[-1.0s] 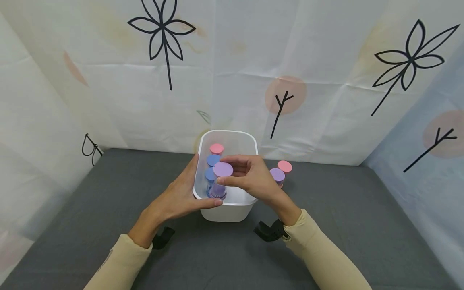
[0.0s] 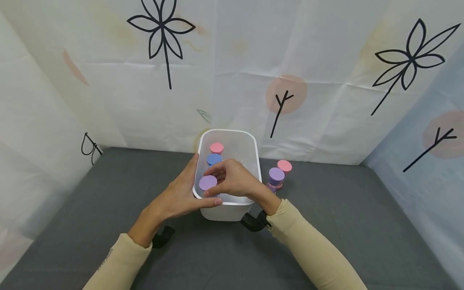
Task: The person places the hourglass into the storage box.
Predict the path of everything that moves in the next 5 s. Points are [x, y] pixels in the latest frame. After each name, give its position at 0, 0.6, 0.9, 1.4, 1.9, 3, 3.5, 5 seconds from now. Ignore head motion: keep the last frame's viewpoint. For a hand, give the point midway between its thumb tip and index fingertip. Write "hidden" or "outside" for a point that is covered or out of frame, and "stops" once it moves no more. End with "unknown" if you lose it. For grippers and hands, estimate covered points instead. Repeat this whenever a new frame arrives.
right hand: [202, 187] [203, 189] [203, 189] [205, 188] [207, 182] [273, 161] [295, 158] [290, 172]

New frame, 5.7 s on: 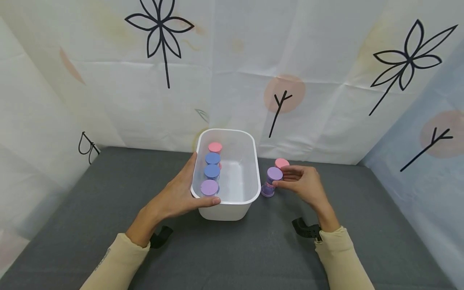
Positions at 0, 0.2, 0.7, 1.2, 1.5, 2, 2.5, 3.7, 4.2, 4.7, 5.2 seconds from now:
purple hourglass: [271, 182] [271, 183] [268, 183] [271, 180] [283, 169] [270, 144] [238, 146] [231, 158] [228, 161] stops
right hand: [276, 177] [273, 178] [268, 176] [272, 172] [288, 162] [278, 135] [238, 136] [226, 149] [224, 154] [224, 156] [225, 152]

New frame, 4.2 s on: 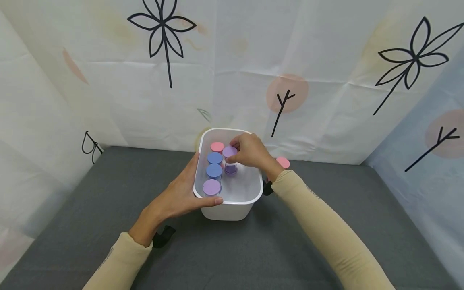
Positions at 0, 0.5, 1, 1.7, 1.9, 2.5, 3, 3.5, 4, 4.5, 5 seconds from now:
pink hourglass: [281, 168] [281, 168] [281, 168] [281, 168] [281, 168] [279, 173] [281, 173] [282, 164] [281, 151] [244, 170] [240, 178]
right hand: [227, 153] [226, 156] [228, 152] [275, 149] [283, 156] [280, 164] [281, 164] [287, 158] [293, 152] [256, 167] [243, 177]

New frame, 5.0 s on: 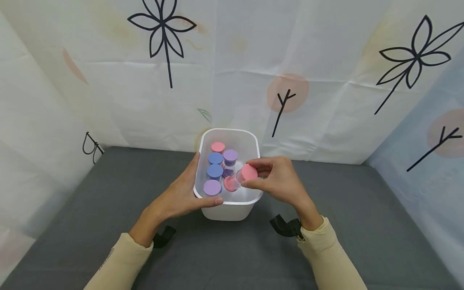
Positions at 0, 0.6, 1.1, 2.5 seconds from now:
pink hourglass: [240, 178] [235, 181] [230, 178] [229, 186]
right hand: [243, 177] [234, 177] [229, 172] [223, 182]

